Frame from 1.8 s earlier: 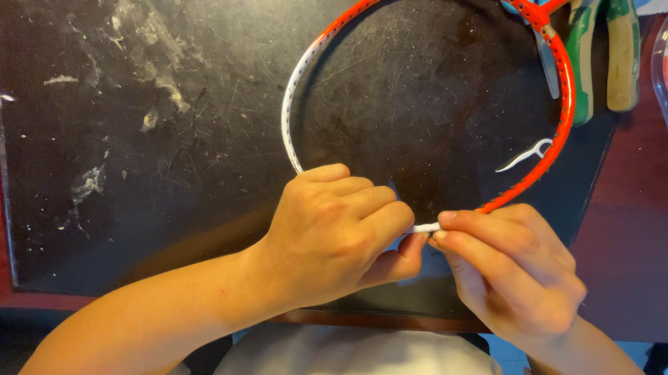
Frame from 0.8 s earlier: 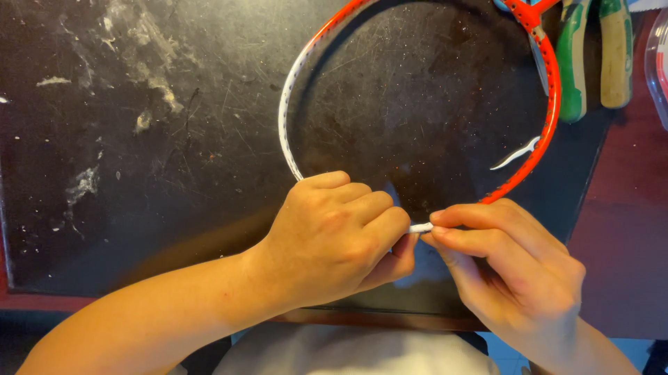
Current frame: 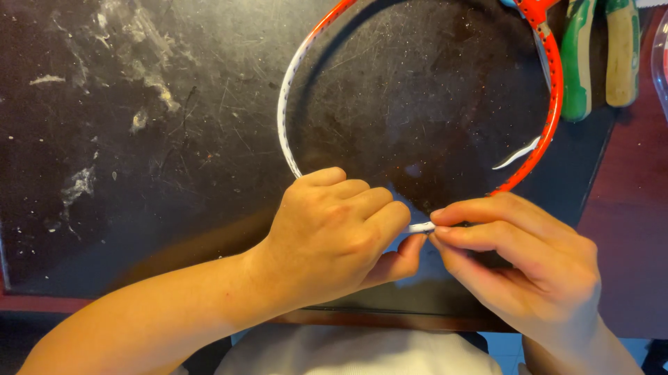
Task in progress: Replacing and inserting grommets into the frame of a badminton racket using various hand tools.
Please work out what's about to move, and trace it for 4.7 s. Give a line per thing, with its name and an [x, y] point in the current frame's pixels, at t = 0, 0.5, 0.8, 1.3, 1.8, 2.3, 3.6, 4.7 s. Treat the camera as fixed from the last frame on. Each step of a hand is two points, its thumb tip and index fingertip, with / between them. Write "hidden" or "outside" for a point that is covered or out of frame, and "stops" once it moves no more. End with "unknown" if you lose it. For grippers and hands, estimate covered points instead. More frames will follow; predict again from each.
left hand: [417, 237]/[379, 238] [411, 233]/[375, 237] [408, 235]/[372, 241] [406, 232]/[376, 235] [410, 232]/[377, 238] [408, 235]/[379, 243] [407, 241]/[371, 244] [399, 230]/[371, 235]
right hand: [439, 238]/[451, 226] [431, 243]/[445, 232] [428, 249]/[438, 235] [432, 239]/[442, 222] [434, 241]/[440, 215] [432, 245]/[445, 229] [432, 245]/[443, 228] [424, 243]/[436, 230]

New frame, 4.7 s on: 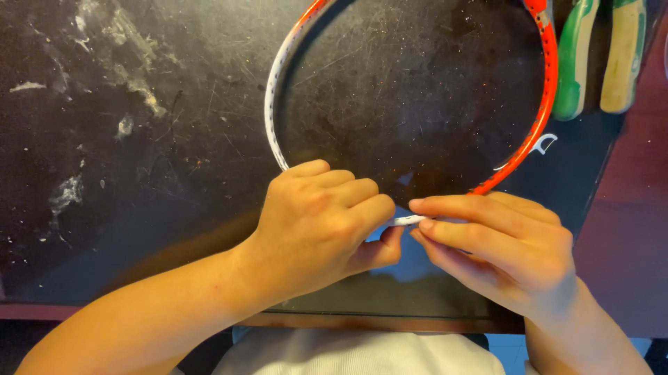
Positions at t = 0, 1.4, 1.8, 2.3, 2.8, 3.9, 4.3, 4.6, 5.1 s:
red and white badminton racket: [411, 96] [411, 99] [412, 98] [418, 98] [438, 162] [449, 230] [510, 229] [624, 356] [613, 337]
left hand: [393, 224]/[365, 229] [374, 235]/[369, 222] [375, 225]/[363, 228] [398, 239]/[368, 247] [435, 297]/[388, 287] outside/[323, 345] [521, 296]/outside [578, 259]/outside outside
right hand: [420, 237]/[431, 224] [412, 235]/[423, 216] [412, 240]/[424, 226] [426, 240]/[438, 223] [522, 178]/[530, 156] [649, 134]/[651, 122] [572, 234]/[569, 223] outside [613, 252]/[549, 243]

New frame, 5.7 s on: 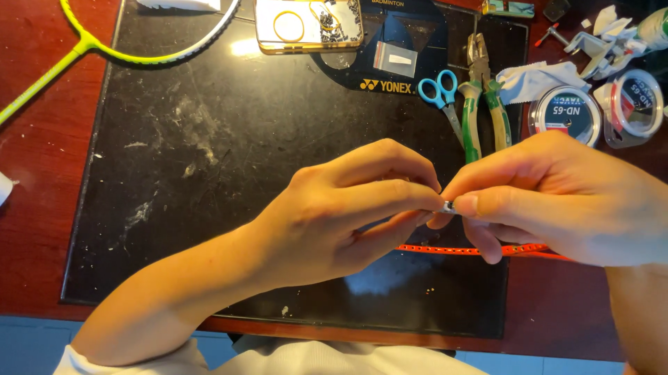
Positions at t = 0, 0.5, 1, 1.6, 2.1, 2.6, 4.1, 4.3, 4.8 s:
red and white badminton racket: [454, 229] [459, 231] [457, 230] [443, 226] [448, 232] [438, 215] [465, 184] [466, 190] [456, 197]
green-handled pliers: [483, 97] [483, 97] [483, 97] [483, 97] [483, 97] [490, 95] hidden [530, 286] [520, 297]
blue-handled scissors: [446, 103] [446, 103] [446, 103] [446, 103] [446, 103] [457, 108] [442, 118] stops
left hand: [421, 220]/[436, 207] [423, 229]/[433, 213] [414, 227]/[430, 212] [434, 219]/[411, 247] [426, 227]/[402, 247] [405, 199]/[396, 217] [426, 205]/[412, 193] [426, 215]/[412, 198] [421, 223]/[406, 206]
right hand: [469, 199]/[445, 214] [464, 199]/[447, 217] [471, 209]/[467, 224] [465, 239]/[441, 203] [567, 112]/[559, 101] [472, 140]/[500, 134] unknown

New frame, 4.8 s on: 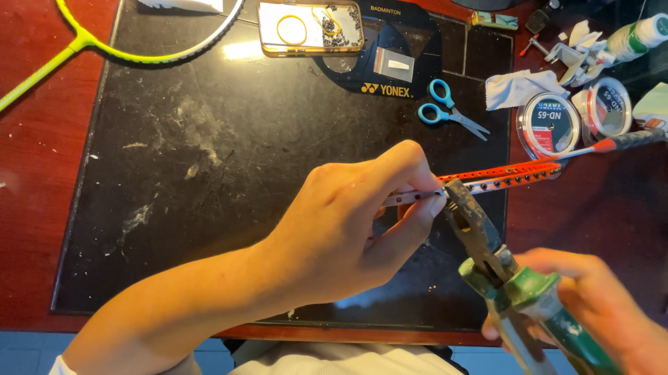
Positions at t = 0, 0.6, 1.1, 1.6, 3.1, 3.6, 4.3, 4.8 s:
red and white badminton racket: [468, 183] [470, 181] [463, 185] [463, 189] [459, 194] [459, 196] [444, 202] [434, 199]
green-handled pliers: [511, 284] [507, 276] [494, 282] [480, 288] [507, 287] [535, 284] [540, 291] [542, 286]
left hand: [434, 209]/[420, 193] [435, 203]/[417, 191] [433, 207]/[436, 181] [436, 212]/[448, 181] [429, 217]/[450, 175] [430, 227]/[450, 194] [441, 235]/[439, 213] [436, 237]/[440, 217]
right hand: [539, 284]/[499, 283] [517, 272]/[490, 276] [507, 299]/[464, 277] [532, 291]/[454, 263] [565, 355]/[535, 292] [571, 352]/[557, 311] [573, 341]/[535, 288] [590, 347]/[546, 292]

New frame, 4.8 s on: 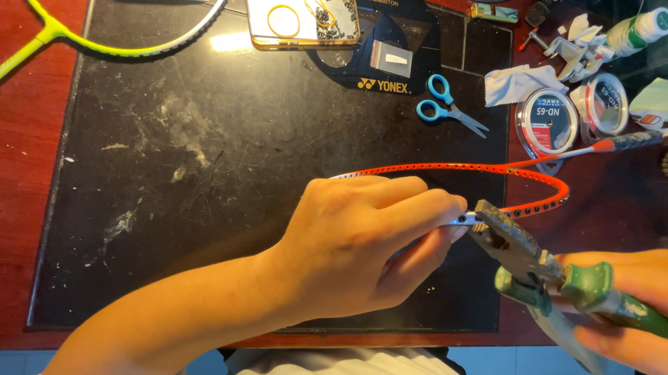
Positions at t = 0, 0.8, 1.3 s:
green-handled pliers: [553, 281] [548, 276] [534, 267]
left hand: [450, 233]/[456, 212] [446, 226]/[463, 193] [449, 224]/[438, 205]
right hand: [585, 335]/[543, 282] [583, 333]/[529, 290] [554, 314]/[524, 281]

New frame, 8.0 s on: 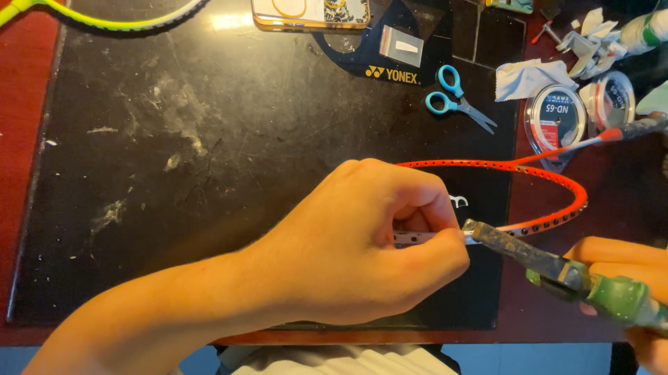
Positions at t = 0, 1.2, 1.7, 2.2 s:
red and white badminton racket: [459, 201] [470, 194] [477, 195] [479, 194]
left hand: [457, 253]/[434, 263] [484, 232]/[436, 282] [482, 223]/[440, 274] [472, 214]/[437, 262]

